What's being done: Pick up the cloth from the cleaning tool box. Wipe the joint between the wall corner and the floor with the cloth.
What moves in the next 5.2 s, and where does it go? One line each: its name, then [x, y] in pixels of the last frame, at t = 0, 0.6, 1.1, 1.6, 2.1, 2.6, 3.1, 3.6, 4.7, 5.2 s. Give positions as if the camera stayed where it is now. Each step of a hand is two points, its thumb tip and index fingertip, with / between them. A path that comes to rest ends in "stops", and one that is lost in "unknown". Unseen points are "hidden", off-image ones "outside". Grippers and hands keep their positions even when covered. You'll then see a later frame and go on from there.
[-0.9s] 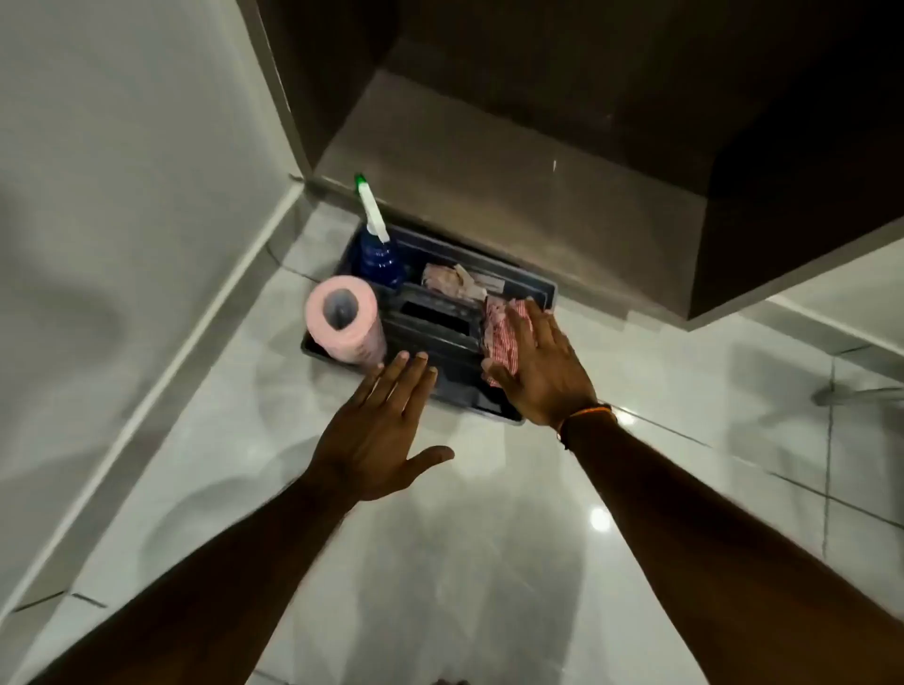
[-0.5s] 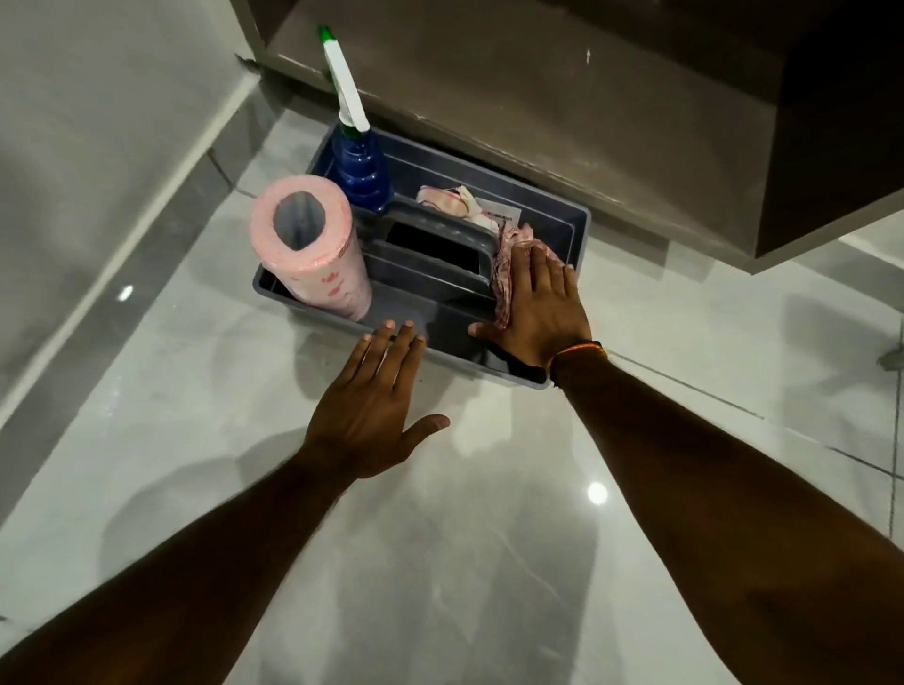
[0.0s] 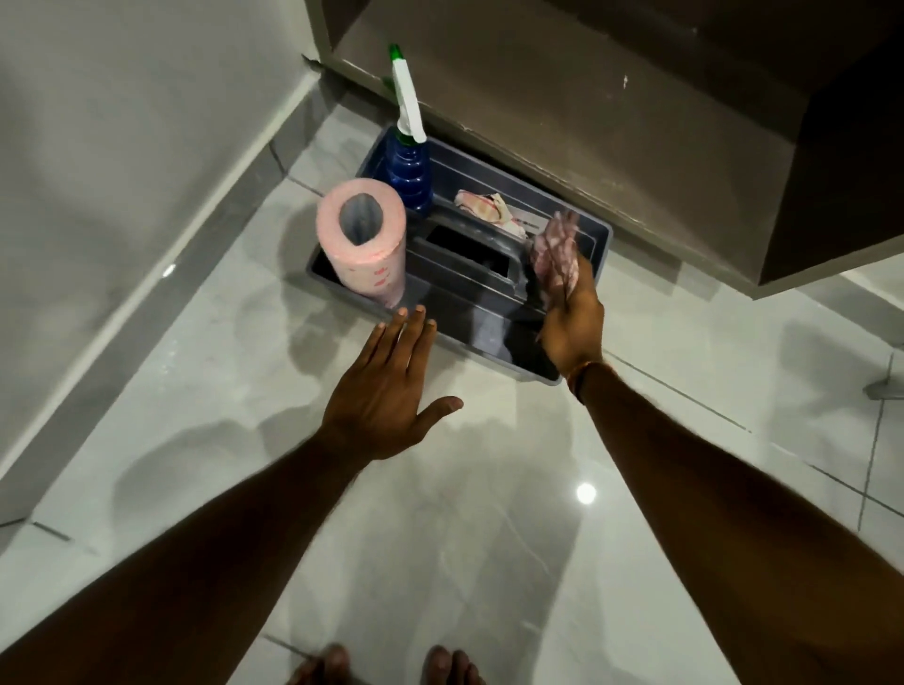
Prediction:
red and white checked cloth: [555, 258] [329, 377] [246, 313] [250, 264] [214, 307] [82, 484] [79, 472] [138, 386] [244, 265] [54, 529]
left hand: [459, 395]/[429, 322] [252, 513]/[206, 447] [258, 523]/[221, 475] [258, 526]/[216, 475] [233, 538]/[192, 491] [188, 584]/[139, 544] [201, 589]/[149, 548] [205, 562]/[169, 517] [197, 516]/[162, 469] [184, 610]/[155, 572]
right hand: [554, 297]/[565, 252] [333, 391]/[343, 355] [231, 352]/[244, 305] [247, 295]/[249, 254] [198, 341]/[212, 298] [103, 526]/[56, 504] [119, 485]/[62, 490] [174, 403]/[124, 408] [235, 288]/[239, 250] [69, 564]/[20, 550]

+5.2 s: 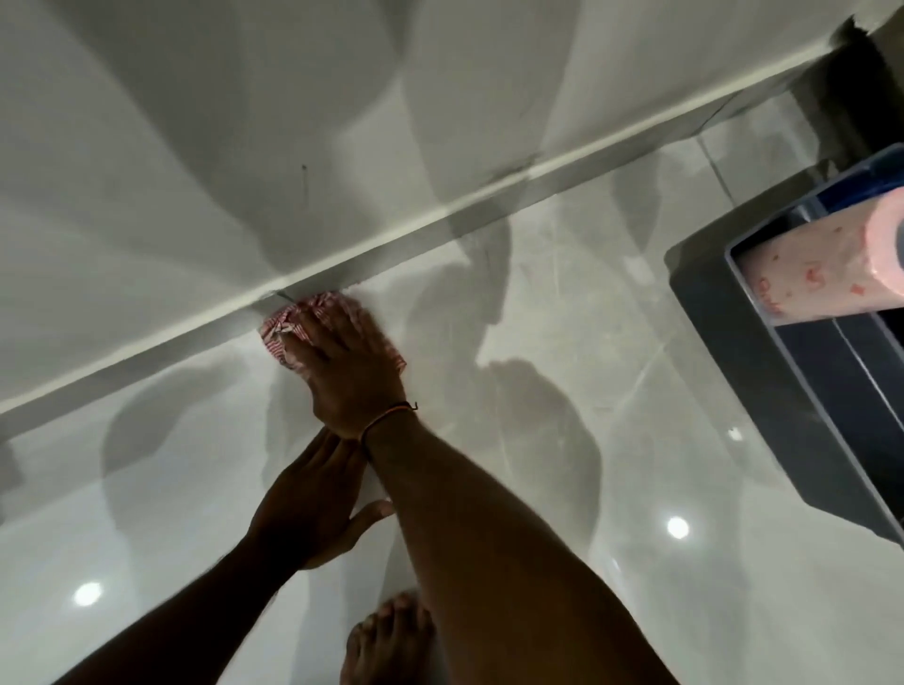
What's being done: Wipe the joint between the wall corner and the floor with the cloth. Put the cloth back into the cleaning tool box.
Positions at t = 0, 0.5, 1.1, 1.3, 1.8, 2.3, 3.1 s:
red and white checked cloth: [325, 333] [316, 349] [595, 196] [661, 174] [421, 285] [553, 344] outside
left hand: [393, 491]/[367, 429] [389, 488]/[358, 419] [404, 430]/[374, 362] [404, 424]/[375, 362] [415, 450]/[381, 384] [491, 474]/[447, 378] [888, 520]/[856, 410]
right hand: [320, 373]/[292, 332] [334, 380]/[289, 361] [596, 235]/[585, 190] [624, 202]/[651, 159] [420, 330]/[382, 285] [577, 416]/[555, 331] outside

